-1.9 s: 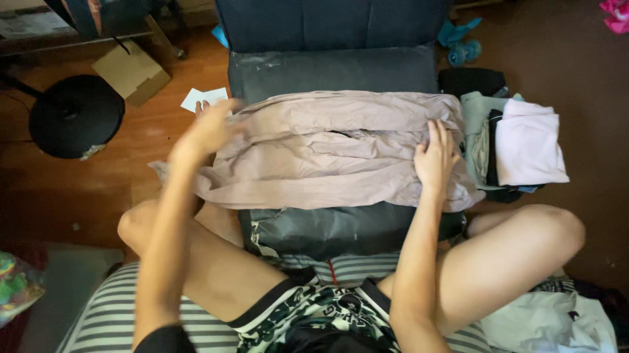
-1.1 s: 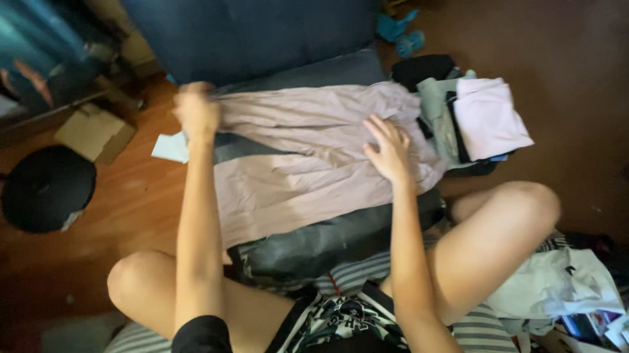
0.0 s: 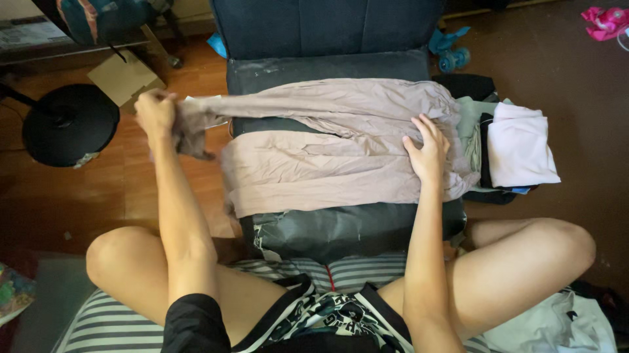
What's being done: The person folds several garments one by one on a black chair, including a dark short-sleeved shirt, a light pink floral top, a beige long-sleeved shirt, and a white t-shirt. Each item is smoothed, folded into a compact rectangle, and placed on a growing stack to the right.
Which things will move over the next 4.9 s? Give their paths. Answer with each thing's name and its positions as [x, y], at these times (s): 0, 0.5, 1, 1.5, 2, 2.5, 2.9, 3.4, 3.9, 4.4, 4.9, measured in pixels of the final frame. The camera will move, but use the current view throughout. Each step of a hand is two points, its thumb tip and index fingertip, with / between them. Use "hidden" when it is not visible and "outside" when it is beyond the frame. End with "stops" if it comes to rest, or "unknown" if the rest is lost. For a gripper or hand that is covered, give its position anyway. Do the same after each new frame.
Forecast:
beige-pink pants: [339, 143] [342, 144] [347, 143] [346, 144] [346, 146] [350, 145] [350, 145] [350, 145] [344, 140] [346, 139] [343, 158]
left hand: [174, 97]/[172, 98] [212, 108]/[217, 106] [208, 81]/[200, 81] [211, 109]/[217, 108] [178, 115]/[167, 117] [383, 158]/[383, 142] [411, 196]/[411, 168] [333, 212]/[339, 192] [280, 204]/[281, 181] [261, 198]/[265, 185] [229, 210]/[237, 192]
right hand: [404, 140]/[413, 121] [405, 140]/[415, 121] [410, 140]/[418, 121] [408, 140]/[418, 121] [410, 144]/[418, 124] [422, 153]/[431, 132] [434, 158]/[441, 141] [389, 181]/[385, 160] [436, 199]/[426, 174] [448, 195]/[446, 185] [467, 187]/[474, 182]

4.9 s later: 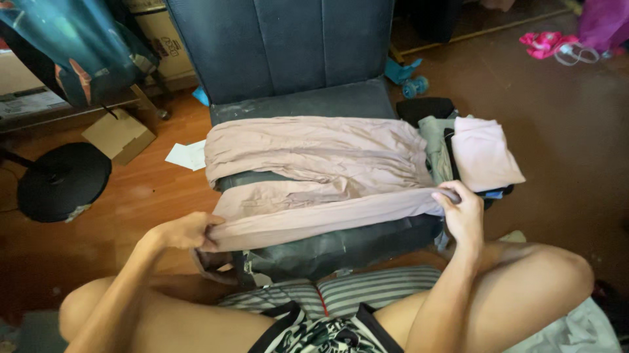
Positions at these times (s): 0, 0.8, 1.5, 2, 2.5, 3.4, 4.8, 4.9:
beige-pink pants: [319, 181] [301, 182] [301, 159] [310, 169] [316, 158] [329, 154] [331, 164] [331, 163]
left hand: [214, 244]/[222, 227] [151, 184]/[157, 177] [166, 131]/[170, 133] [206, 150]/[203, 148] [362, 173]/[358, 150] [409, 186]/[404, 157] [372, 171]/[361, 147] [372, 171]/[360, 149]
right hand: [436, 195]/[441, 189] [439, 158]/[439, 155] [428, 121]/[429, 118] [394, 138]/[398, 126] [391, 150]/[396, 135] [417, 155]/[441, 146] [452, 136]/[436, 121] [448, 134]/[431, 119]

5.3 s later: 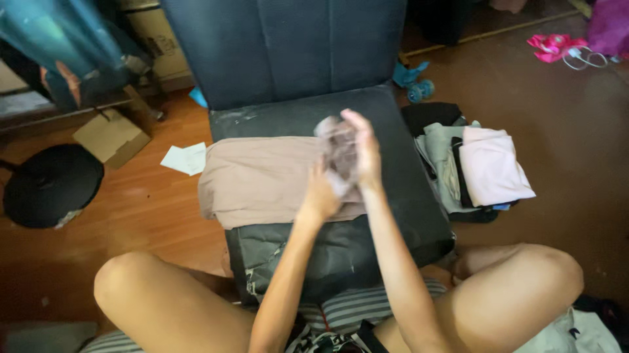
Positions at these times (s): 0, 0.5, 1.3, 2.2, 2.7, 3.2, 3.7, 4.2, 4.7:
beige-pink pants: [290, 179] [282, 173] [302, 181] [311, 178] [302, 178] [301, 183] [290, 178] [282, 179] [289, 181]
left hand: [342, 186]/[348, 167] [280, 165]/[277, 162] [337, 181]/[331, 157] [323, 162]/[325, 139] [343, 179]/[338, 154] [370, 209]/[372, 177] [307, 173]/[311, 155] [310, 171]/[307, 146] [320, 174]/[315, 151]
right hand: [360, 136]/[348, 118] [337, 153]/[336, 135] [385, 180]/[399, 157] [416, 176]/[398, 165] [406, 176]/[395, 164] [377, 164]/[372, 135] [330, 166]/[330, 139] [345, 169]/[348, 146] [359, 173]/[368, 159]

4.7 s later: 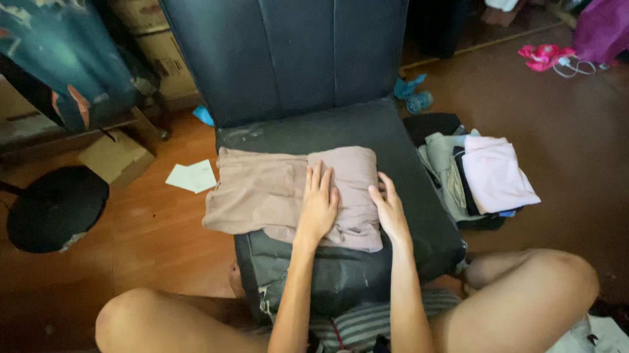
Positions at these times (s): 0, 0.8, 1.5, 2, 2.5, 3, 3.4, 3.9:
beige-pink pants: [305, 196] [316, 195] [311, 197] [337, 206] [299, 215] [290, 213] [299, 216] [301, 222]
left hand: [335, 189]/[329, 166] [347, 195]/[342, 169] [343, 195]/[335, 168] [349, 197]/[344, 171] [278, 185]/[268, 170] [296, 199]/[279, 178] [293, 204]/[262, 187] [298, 208]/[280, 184]
right hand: [372, 187]/[380, 172] [389, 189]/[393, 177] [378, 196]/[388, 191] [394, 183]/[395, 168] [301, 214]/[295, 199] [310, 209]/[316, 183] [322, 205]/[337, 178] [353, 214]/[357, 210]

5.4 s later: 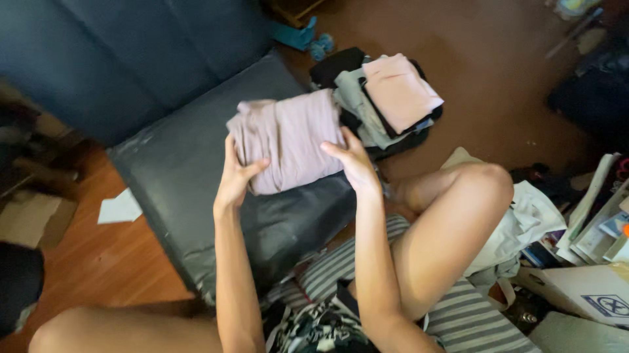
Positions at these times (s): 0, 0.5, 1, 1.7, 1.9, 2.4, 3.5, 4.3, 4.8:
beige-pink pants: [288, 141] [425, 58] [406, 87] [412, 84] [400, 77] stops
white long-sleeved shirt: [521, 224] [521, 224] [521, 224] [521, 224] [521, 224] [500, 240] [235, 18] [155, 207] [182, 194]
left hand: [270, 162]/[243, 124] [397, 52]/[401, 6] [388, 77]/[389, 60] [400, 94]/[420, 68] [400, 97]/[417, 71] [452, 139]/[465, 136] [201, 66]/[182, 20] [89, 168]/[87, 176] [80, 216]/[74, 202]
right hand: [325, 146]/[330, 125] [440, 87]/[454, 82] [406, 118]/[421, 120] [410, 111]/[430, 110] [444, 79]/[460, 78] [504, 201]/[512, 192] outside [152, 148]/[154, 131] [205, 109]/[222, 106]

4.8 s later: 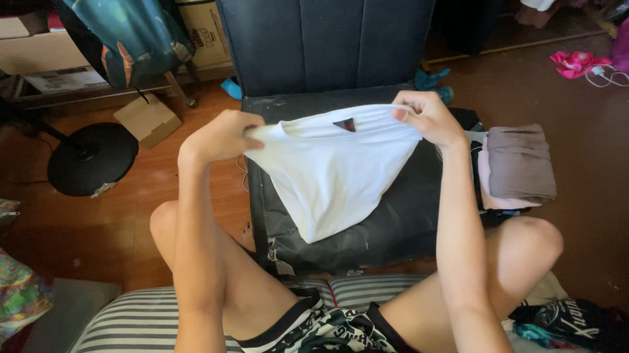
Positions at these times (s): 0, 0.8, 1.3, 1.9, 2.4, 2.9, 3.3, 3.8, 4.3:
white long-sleeved shirt: [329, 167] [323, 148] [312, 107] [293, 135] [333, 138] [344, 177] [343, 184] [334, 179] [338, 183]
left hand: [262, 144]/[263, 132] [204, 89]/[183, 93] [109, 21]/[100, 45] [120, 49]/[111, 53] [221, 5]/[204, 14] [261, 92]/[254, 95] [244, 113]/[247, 119] [220, 116]/[219, 115] [243, 168]/[253, 184]
right hand: [391, 115]/[396, 119] [448, 102]/[452, 98] [489, 49]/[495, 45] [506, 30]/[517, 21] [455, 11]/[465, 12] [400, 83]/[406, 83] [398, 94]/[404, 91] [312, 141]/[308, 124] [313, 132]/[313, 114]

